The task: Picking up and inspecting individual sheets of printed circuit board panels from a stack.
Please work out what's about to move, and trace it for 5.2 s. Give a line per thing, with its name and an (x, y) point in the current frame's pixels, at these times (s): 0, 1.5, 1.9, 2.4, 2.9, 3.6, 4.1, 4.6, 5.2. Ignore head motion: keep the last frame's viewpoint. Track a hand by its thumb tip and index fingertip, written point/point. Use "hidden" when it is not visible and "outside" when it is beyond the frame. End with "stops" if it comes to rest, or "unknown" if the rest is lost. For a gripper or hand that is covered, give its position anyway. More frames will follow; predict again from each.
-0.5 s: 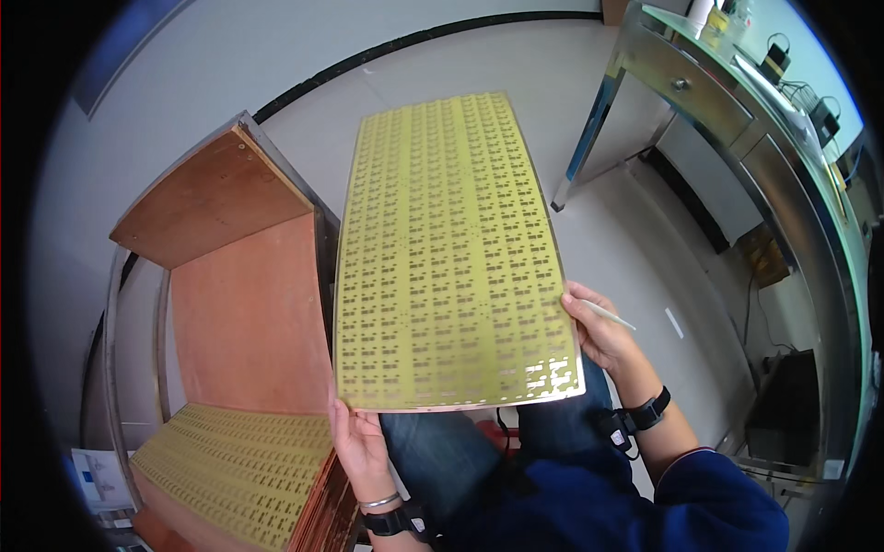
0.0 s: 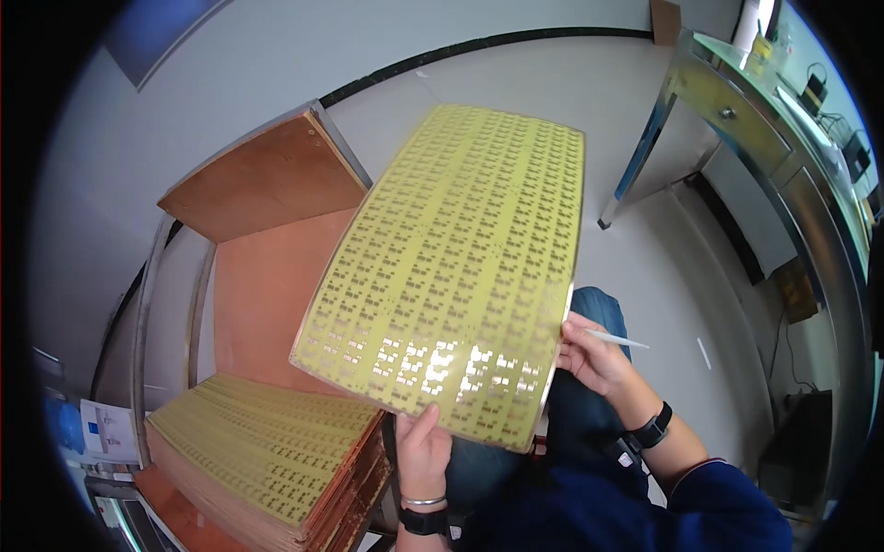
yellow-green circuit board panel: (456, 262) (591, 236) (593, 248) (631, 343) (548, 335) (453, 186) (426, 215) (434, 235) (389, 239)
white pen-shaped tool: (616, 339) (784, 348) (790, 350) (780, 330) (776, 316) (676, 298) (705, 294) (702, 311) (628, 326)
left hand: (432, 407)/(414, 372) (339, 389)/(358, 369) (329, 388)/(345, 364) (285, 380)/(284, 358) (283, 330)/(310, 309) (464, 366)/(473, 327) (416, 389)/(405, 354) (348, 408)/(349, 376) (417, 454)/(418, 412)
right hand: (566, 326)/(543, 314) (773, 292)/(760, 266) (777, 293)/(762, 278) (778, 279)/(772, 271) (757, 269)/(733, 255) (642, 244)/(624, 225) (668, 249)/(642, 234) (653, 266)/(619, 254) (573, 325)/(551, 312)

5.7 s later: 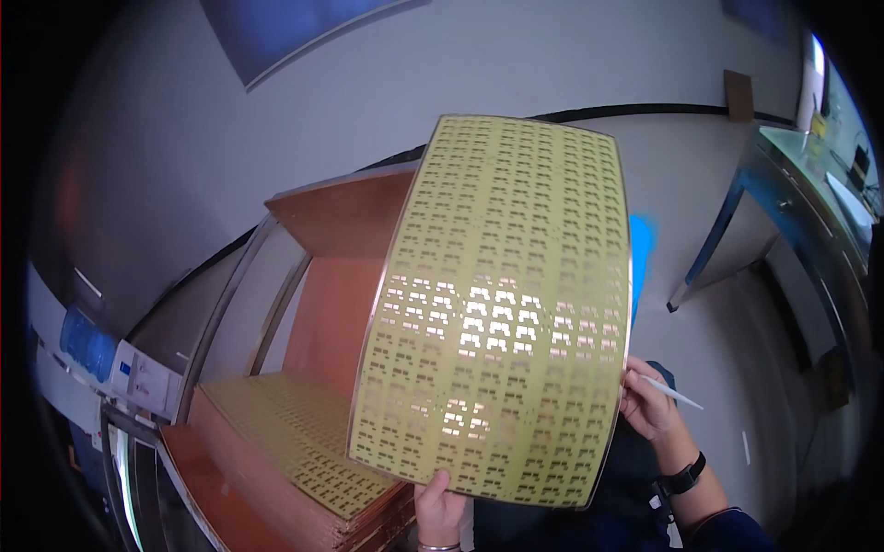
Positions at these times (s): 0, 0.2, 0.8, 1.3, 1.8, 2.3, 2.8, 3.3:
yellow-green circuit board panel: (500, 297) (548, 303) (596, 332) (599, 329) (538, 366) (456, 414) (546, 385) (470, 373)
white pen-shaped tool: (670, 392) (729, 371) (770, 455) (775, 461) (795, 422) outside (800, 440) (675, 433)
left hand: (442, 471)/(431, 439) (419, 462)/(417, 435) (350, 420)/(381, 413) (346, 421)/(372, 409) (309, 399)/(311, 382) (297, 399)/(297, 375) unknown
right hand: (633, 372)/(612, 358) (697, 335)/(681, 309) (767, 405)/(772, 358) (779, 397)/(776, 362) (781, 374)/(775, 363) (206, 238)/(239, 200) (791, 381)/(780, 342) (644, 390)/(624, 371)

